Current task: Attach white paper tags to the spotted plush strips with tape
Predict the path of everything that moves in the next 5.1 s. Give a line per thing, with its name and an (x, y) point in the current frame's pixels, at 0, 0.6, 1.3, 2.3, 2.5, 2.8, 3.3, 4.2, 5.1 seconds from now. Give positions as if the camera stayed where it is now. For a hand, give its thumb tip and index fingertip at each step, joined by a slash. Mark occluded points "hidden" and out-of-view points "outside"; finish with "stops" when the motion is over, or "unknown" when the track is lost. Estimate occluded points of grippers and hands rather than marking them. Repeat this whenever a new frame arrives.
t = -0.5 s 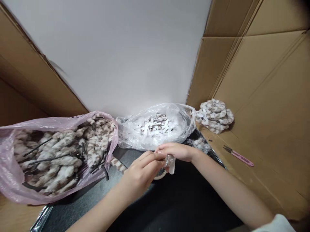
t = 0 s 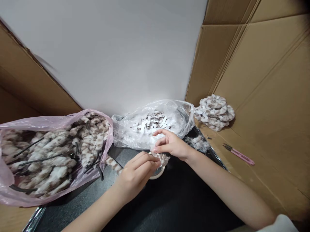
spotted plush strip: (161, 160) (148, 161) (141, 178) (133, 172) (139, 167) (147, 162) (131, 178) (129, 172) (157, 169)
white paper tag: hidden hidden (149, 148) (139, 143) (144, 145) (153, 147) (147, 152) (144, 162) (168, 165)
left hand: (156, 166)/(162, 168) (152, 161)/(155, 164) (154, 153)/(153, 157) (141, 147)/(139, 159) unknown
right hand: (153, 154)/(154, 138) (152, 149)/(158, 141) (150, 154)/(156, 143) (154, 163)/(153, 156) (151, 158)/(150, 145) (149, 152)/(152, 147) (156, 160)/(153, 155) (156, 184)/(141, 181) (160, 159)/(158, 154)

